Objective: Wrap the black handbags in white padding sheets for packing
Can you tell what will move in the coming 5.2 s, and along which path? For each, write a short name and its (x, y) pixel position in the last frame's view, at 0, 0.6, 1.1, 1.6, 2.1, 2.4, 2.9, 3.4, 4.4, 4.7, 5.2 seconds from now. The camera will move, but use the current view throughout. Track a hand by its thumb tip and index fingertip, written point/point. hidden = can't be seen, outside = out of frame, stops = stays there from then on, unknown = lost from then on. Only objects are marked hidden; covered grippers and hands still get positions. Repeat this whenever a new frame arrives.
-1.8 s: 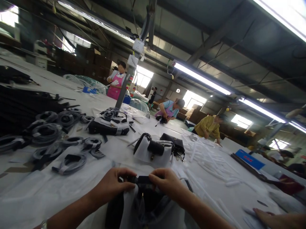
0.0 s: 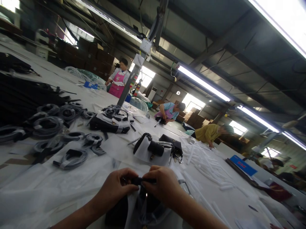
black handbag with white padding: (142, 207) (138, 206) (138, 206) (137, 204) (137, 203) (137, 204) (137, 206) (139, 204) (150, 210) (149, 212) (149, 216)
black leather strap: (139, 181) (136, 179) (135, 183) (134, 181) (131, 183) (129, 181) (132, 180) (105, 185) (124, 183) (124, 196) (123, 215)
left hand: (137, 187)/(138, 179) (137, 185)/(138, 177) (137, 192)/(139, 182) (136, 188)/(135, 178) (137, 190)/(136, 179) (135, 187)/(137, 176) (133, 172)/(133, 171) (86, 178)/(86, 177) (126, 187)/(129, 178) (133, 210)/(131, 180) (135, 222)/(129, 193)
right hand: (143, 184)/(140, 181) (142, 181)/(137, 178) (140, 185)/(136, 185) (143, 181)/(139, 178) (141, 182)/(143, 184) (136, 181)/(134, 175) (134, 187)/(132, 178) (136, 185)/(134, 176) (168, 190)/(162, 188) (170, 178)/(163, 173) (179, 180)/(168, 165)

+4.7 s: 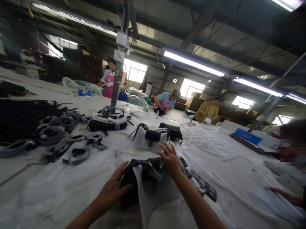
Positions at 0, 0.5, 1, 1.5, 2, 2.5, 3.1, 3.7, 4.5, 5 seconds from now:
black handbag with white padding: (146, 182) (144, 183) (146, 179) (143, 185) (143, 184) (142, 181) (141, 182) (144, 178) (150, 177) (150, 177)
black leather strap: (122, 173) (122, 185) (129, 176) (128, 176) (128, 178) (128, 178) (127, 177) (131, 177) (118, 202) (125, 195)
left hand: (130, 181)/(127, 161) (132, 188)/(127, 171) (124, 182)/(129, 176) (128, 177)/(131, 173) (128, 183)/(130, 181) (129, 183)/(129, 183) (128, 180)/(130, 181) (132, 180)/(131, 180) (115, 185)/(119, 182) (110, 167)/(108, 168)
right hand: (163, 155)/(157, 152) (169, 154)/(158, 144) (131, 212)/(127, 198) (134, 182)/(128, 172) (135, 194)/(126, 174) (129, 185)/(128, 172) (131, 180)/(131, 174) (134, 178)/(130, 171) unknown

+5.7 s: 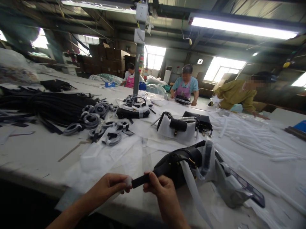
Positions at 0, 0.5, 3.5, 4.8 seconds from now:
translucent plastic sleeve: (123, 185) (124, 185) (133, 192) (144, 186)
left hand: (130, 182)/(132, 188) (130, 180)/(132, 187) (125, 195)/(129, 187) (142, 186)/(140, 189)
right hand: (150, 172)/(143, 175) (149, 169)/(143, 173) (141, 193)/(137, 180) unknown

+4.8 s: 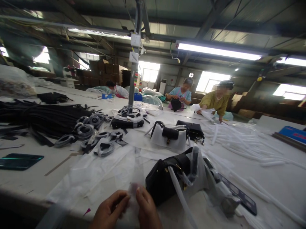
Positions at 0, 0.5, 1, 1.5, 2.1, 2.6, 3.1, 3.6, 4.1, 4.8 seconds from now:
black leather strap: hidden hidden (147, 190) (138, 198) (133, 198) (133, 199) (133, 199) (134, 199) (133, 197) (138, 196)
translucent plastic sleeve: (132, 196) (134, 205) (126, 209) (115, 211) (111, 221) (114, 221) (114, 220) (115, 221) (108, 217) (111, 212)
left hand: (129, 196)/(129, 200) (134, 199)/(133, 197) (130, 199)/(130, 205) (124, 197)/(124, 208) (114, 214)/(116, 219) (116, 207)/(115, 223) (116, 205)/(109, 226) (119, 207)/(108, 227) (123, 195)/(120, 210) (123, 191)/(123, 203)

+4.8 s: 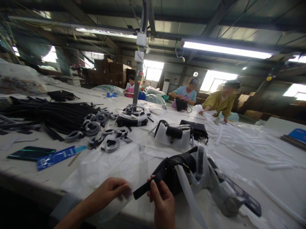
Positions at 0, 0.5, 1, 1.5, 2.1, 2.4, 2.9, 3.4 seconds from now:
black leather strap: (144, 189) (143, 182) (140, 186) (144, 188) (150, 186) (148, 186) (146, 185) (152, 179)
translucent plastic sleeve: (120, 202) (122, 199) (131, 194) (142, 190) (150, 186) (149, 184) (147, 183) (154, 176)
left hand: (130, 184)/(129, 196) (129, 186)/(127, 201) (137, 184)/(136, 194) (151, 176)/(149, 184) (161, 164)/(162, 166) (156, 170)/(155, 168) (156, 173)/(155, 171) (154, 179)/(160, 173)
right hand: (152, 181)/(150, 177) (149, 178)/(148, 175) (146, 181)/(144, 179) (159, 177)/(152, 179) (157, 176)/(150, 182) (158, 173)/(150, 180) (158, 170)/(153, 182) (161, 166)/(155, 180)

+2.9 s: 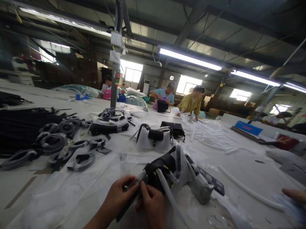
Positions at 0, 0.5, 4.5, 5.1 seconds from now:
black leather strap: (128, 202) (135, 193) (141, 187) (139, 188)
translucent plastic sleeve: (130, 198) (137, 189) (142, 187) (140, 187)
left hand: (139, 184)/(138, 182) (137, 193)/(143, 184) (144, 190)/(140, 189) (143, 191)/(139, 190)
right hand: (141, 181)/(136, 196) (143, 177)/(139, 193) (214, 175)/(209, 177) (215, 196)/(216, 201)

